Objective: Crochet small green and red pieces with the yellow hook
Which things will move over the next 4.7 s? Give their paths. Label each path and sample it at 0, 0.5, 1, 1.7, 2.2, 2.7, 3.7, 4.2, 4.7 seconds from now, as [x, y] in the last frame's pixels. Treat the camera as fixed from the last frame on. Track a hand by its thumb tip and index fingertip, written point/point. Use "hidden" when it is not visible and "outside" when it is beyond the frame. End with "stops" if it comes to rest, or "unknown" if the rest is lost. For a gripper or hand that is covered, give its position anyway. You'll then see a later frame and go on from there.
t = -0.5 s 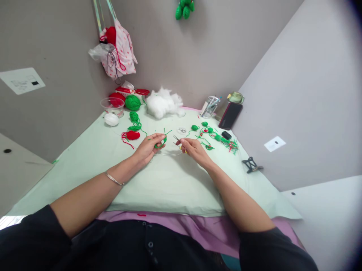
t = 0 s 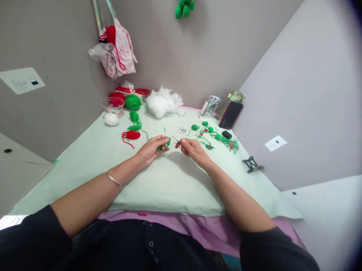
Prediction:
red-handled thread snips: [178, 142] [174, 170] stops
green crochet piece with yarn tail: [163, 145] [171, 158] [171, 158] [171, 158] [171, 158] [171, 158] [171, 158] [171, 158] [164, 147]
small red yarn ball: [133, 135] [133, 135] [123, 128] [112, 120] stops
left hand: [171, 139]/[167, 141] [166, 147]/[168, 140] [141, 128]/[141, 122] [140, 127]/[140, 120] [134, 121]/[133, 117] [147, 140]/[149, 136] [142, 134]/[147, 132] [157, 144]/[157, 147] [163, 146]/[164, 141]
right hand: [179, 140]/[176, 151] [172, 150]/[171, 146] [171, 151]/[169, 149] [175, 146]/[173, 148] [175, 138]/[177, 145] [147, 85]/[149, 84] [156, 70]/[155, 72] [176, 134]/[172, 134] [162, 148]/[162, 149]

